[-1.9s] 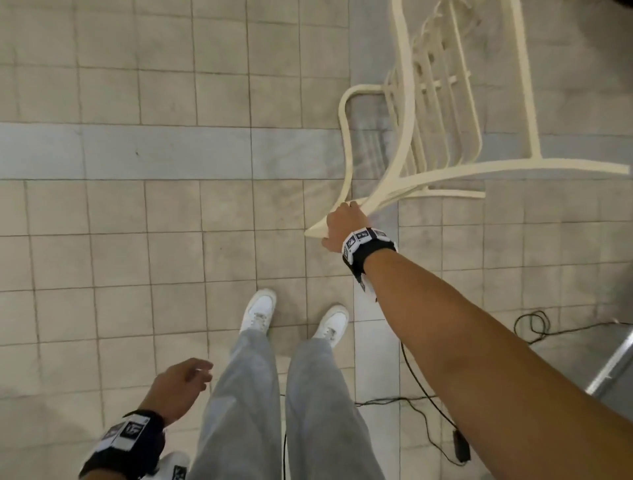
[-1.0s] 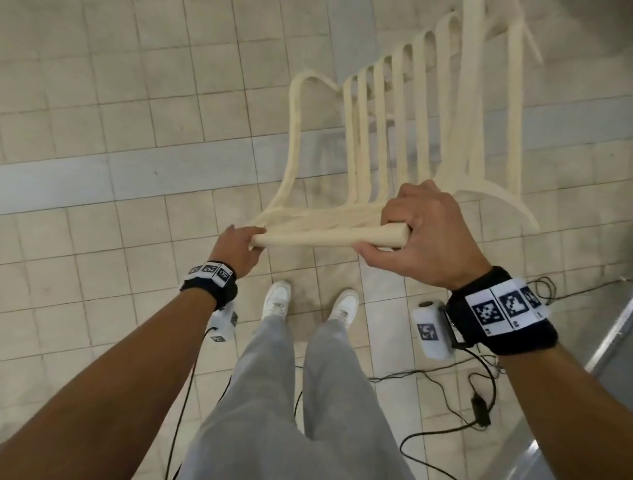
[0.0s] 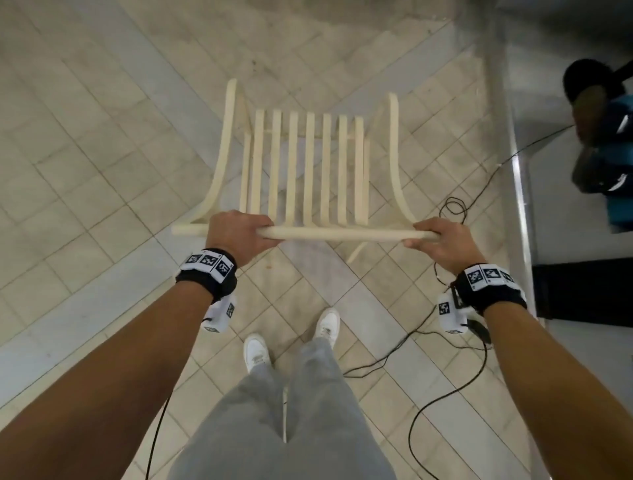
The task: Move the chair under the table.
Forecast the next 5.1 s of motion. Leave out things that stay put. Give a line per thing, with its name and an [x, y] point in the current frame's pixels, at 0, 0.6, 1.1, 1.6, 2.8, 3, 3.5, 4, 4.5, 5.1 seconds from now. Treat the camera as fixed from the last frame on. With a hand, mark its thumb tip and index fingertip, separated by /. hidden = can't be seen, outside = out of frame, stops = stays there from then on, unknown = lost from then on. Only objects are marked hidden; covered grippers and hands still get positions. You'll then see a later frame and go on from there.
cream slatted armchair: [308, 183] [329, 159] [334, 144] [327, 57] hidden hidden hidden outside outside outside
left hand: [285, 241]/[269, 234] [322, 212]/[300, 202] [354, 203]/[311, 205] [358, 114]/[314, 124] unknown
right hand: [405, 243]/[413, 230] [405, 207]/[417, 200] [441, 392]/[441, 396] [401, 328]/[399, 337] unknown

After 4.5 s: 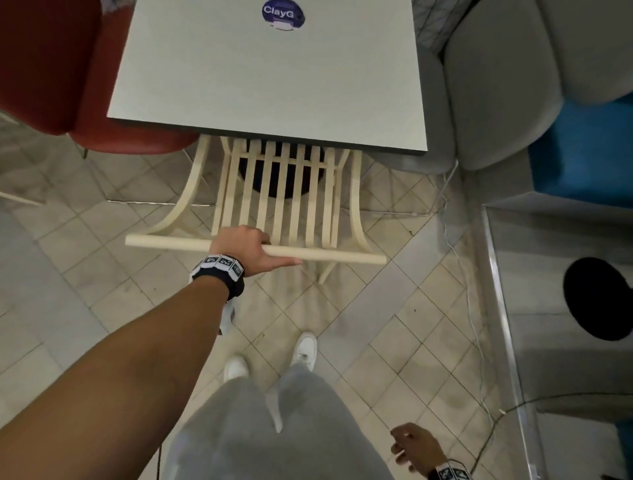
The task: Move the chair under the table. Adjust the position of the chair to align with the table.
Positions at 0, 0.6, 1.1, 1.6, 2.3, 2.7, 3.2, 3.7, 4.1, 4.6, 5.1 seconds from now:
cream slatted armchair: [278, 203] [259, 181] [247, 179] [256, 177] [272, 192] [272, 195] [267, 187] stops
left hand: [301, 262]/[262, 260] [250, 232]/[234, 229] [193, 226]/[183, 221] [205, 226]/[191, 226] [227, 250]/[209, 252] [226, 257]/[208, 250] [231, 242]/[218, 240] [230, 243]/[216, 240] [224, 241]/[213, 239] [225, 235]/[212, 235] [229, 235]/[216, 234]
right hand: [398, 434]/[393, 439] [359, 422]/[351, 423] [312, 246]/[322, 233] [317, 229]/[331, 232] [334, 246]/[348, 244] [322, 255]/[338, 250] [309, 242]/[323, 242] [308, 245]/[325, 241] [305, 246]/[322, 241] stops

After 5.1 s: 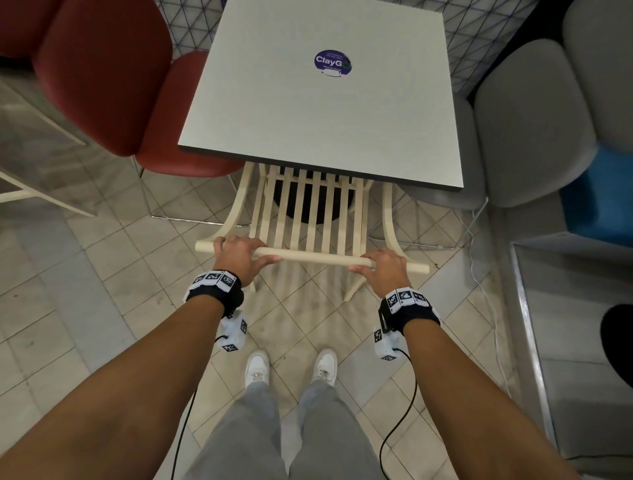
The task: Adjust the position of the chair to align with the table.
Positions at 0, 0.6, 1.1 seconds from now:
left hand: [278, 254]/[264, 252] [277, 275]/[264, 270] [261, 266]/[258, 257]
right hand: [349, 266]/[361, 261] [352, 283]/[363, 277] [363, 275]/[366, 267]

